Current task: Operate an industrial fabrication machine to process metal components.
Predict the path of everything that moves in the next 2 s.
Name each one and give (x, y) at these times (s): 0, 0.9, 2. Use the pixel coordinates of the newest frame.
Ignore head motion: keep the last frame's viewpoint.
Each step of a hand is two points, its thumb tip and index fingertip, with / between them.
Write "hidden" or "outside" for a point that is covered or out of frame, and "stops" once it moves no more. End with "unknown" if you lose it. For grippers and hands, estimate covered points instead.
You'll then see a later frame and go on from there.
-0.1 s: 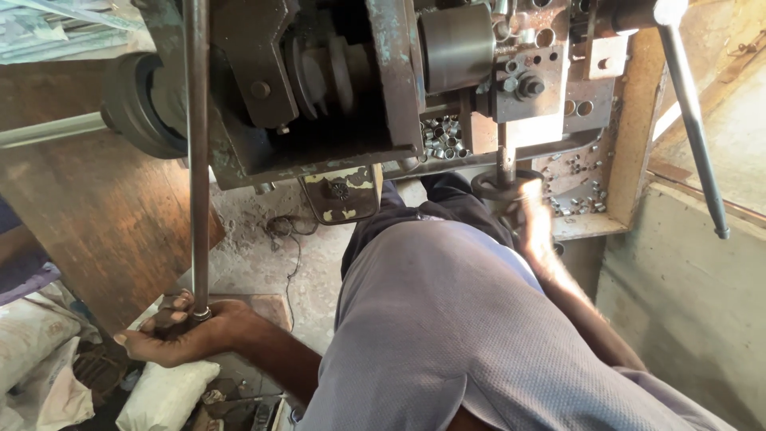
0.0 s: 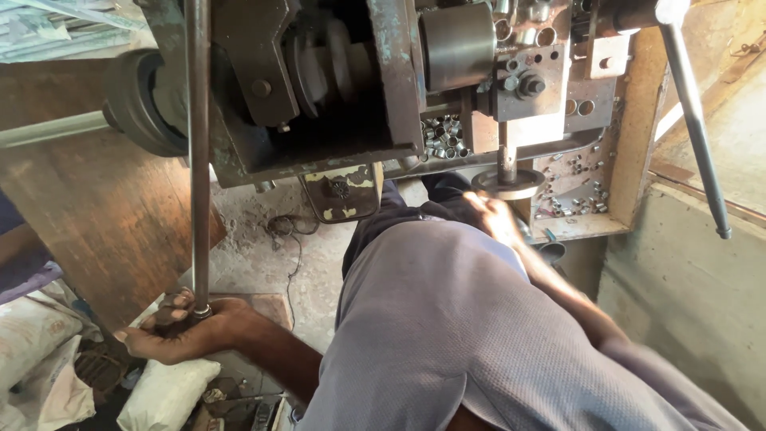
right hand: (479, 195)/(481, 200) (505, 202)/(493, 199) (555, 173)/(519, 182)

